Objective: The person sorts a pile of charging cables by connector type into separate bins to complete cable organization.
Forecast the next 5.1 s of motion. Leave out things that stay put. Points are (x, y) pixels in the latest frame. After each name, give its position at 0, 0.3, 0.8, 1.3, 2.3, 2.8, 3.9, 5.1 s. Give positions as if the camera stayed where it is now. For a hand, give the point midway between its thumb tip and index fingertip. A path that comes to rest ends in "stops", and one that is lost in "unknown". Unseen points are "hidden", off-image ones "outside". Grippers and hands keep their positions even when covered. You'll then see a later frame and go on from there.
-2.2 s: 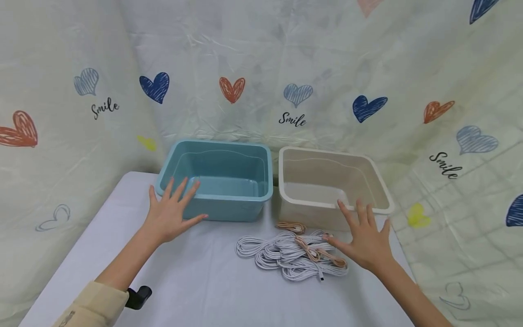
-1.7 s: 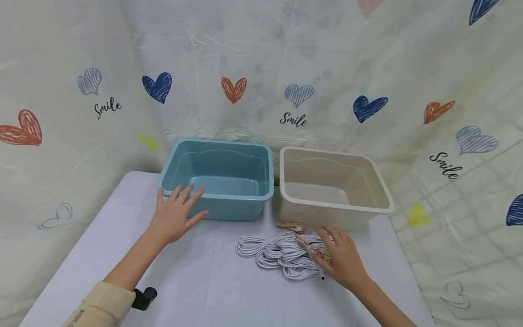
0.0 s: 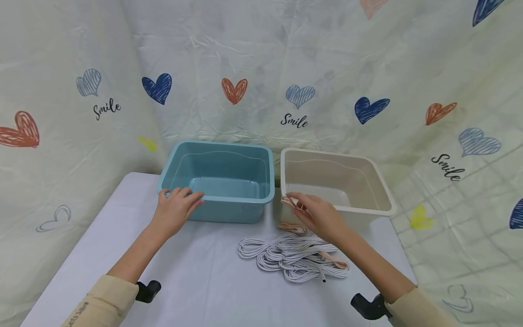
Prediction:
small pink coiled cable: (293, 203) (282, 187) (265, 168) (254, 160) hidden hidden hidden hidden
right hand: (296, 203) (286, 186) (265, 167) (255, 159) (254, 151) (278, 165) (319, 216) (331, 257)

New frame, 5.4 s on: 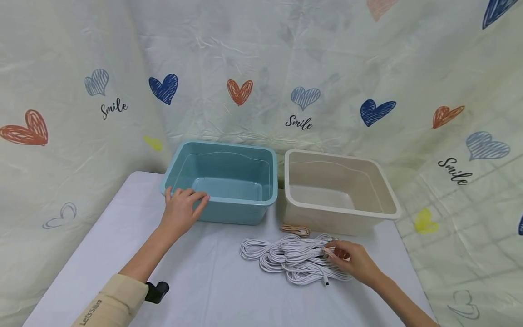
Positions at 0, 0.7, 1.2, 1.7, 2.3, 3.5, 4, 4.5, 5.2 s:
small pink coiled cable: (337, 254) (331, 242) (322, 232) (310, 219) (294, 197) (255, 158) (260, 191) stops
right hand: (334, 254) (329, 244) (321, 233) (310, 219) (294, 199) (257, 158) (257, 156) (270, 168) (292, 197)

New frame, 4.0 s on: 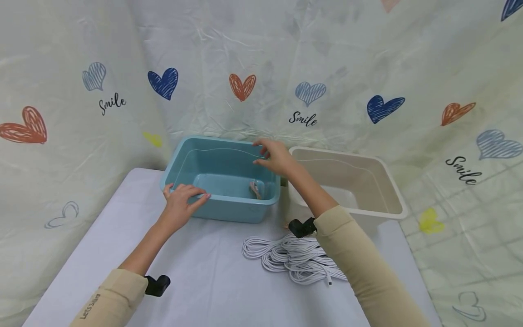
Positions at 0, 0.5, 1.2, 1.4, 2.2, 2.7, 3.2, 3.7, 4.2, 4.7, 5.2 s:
small pink coiled cable: (288, 226) (288, 226) (288, 226) (288, 226) (288, 226) (297, 229) (295, 236) (296, 238) (295, 241) (294, 233) (287, 214)
right hand: (260, 154) (274, 166) (296, 197) (301, 205) (301, 230) (301, 233) (297, 236) (297, 237) (296, 237) (295, 230) (287, 212)

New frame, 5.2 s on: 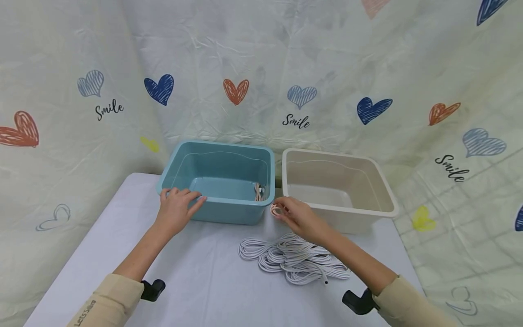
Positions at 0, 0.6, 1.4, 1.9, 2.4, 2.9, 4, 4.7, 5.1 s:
small pink coiled cable: (279, 212) (266, 184) (249, 156) (249, 165) (242, 188) stops
left hand: (209, 199) (210, 199) (209, 199) (209, 199) (209, 199) (213, 195) (262, 191) (295, 193) (301, 195)
right hand: (281, 212) (269, 183) (252, 155) (245, 145) (254, 156) (271, 167) (301, 216) (309, 240) (309, 246)

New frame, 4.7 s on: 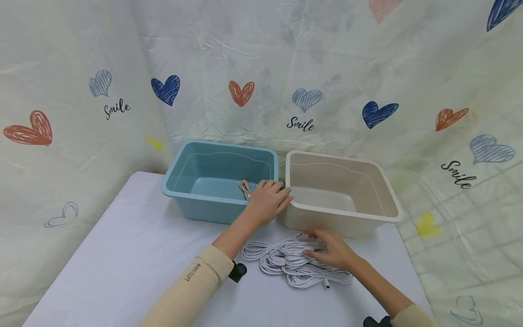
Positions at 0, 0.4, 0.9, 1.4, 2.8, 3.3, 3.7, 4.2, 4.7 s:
large white coiled cable: (308, 252) (311, 251) (309, 250) (312, 252) (351, 225) (364, 207) (361, 194) (352, 178) (348, 169)
left hand: (298, 195) (304, 198) (303, 202) stops
right hand: (312, 243) (311, 249) (309, 251) (314, 252) (353, 226) (361, 204) (359, 192) (353, 175) (348, 165)

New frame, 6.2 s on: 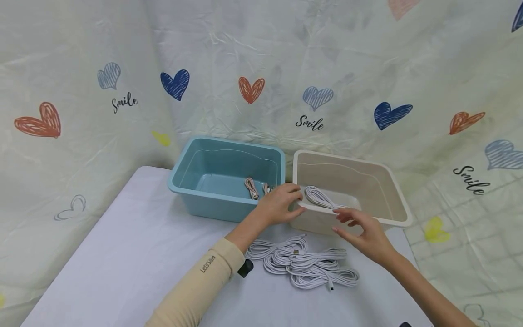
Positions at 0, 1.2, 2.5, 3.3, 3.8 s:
large white coiled cable: (319, 258) (316, 259) (328, 258) (352, 257) (366, 243)
right hand: (342, 223) (315, 261) (324, 254) (339, 244) (354, 230)

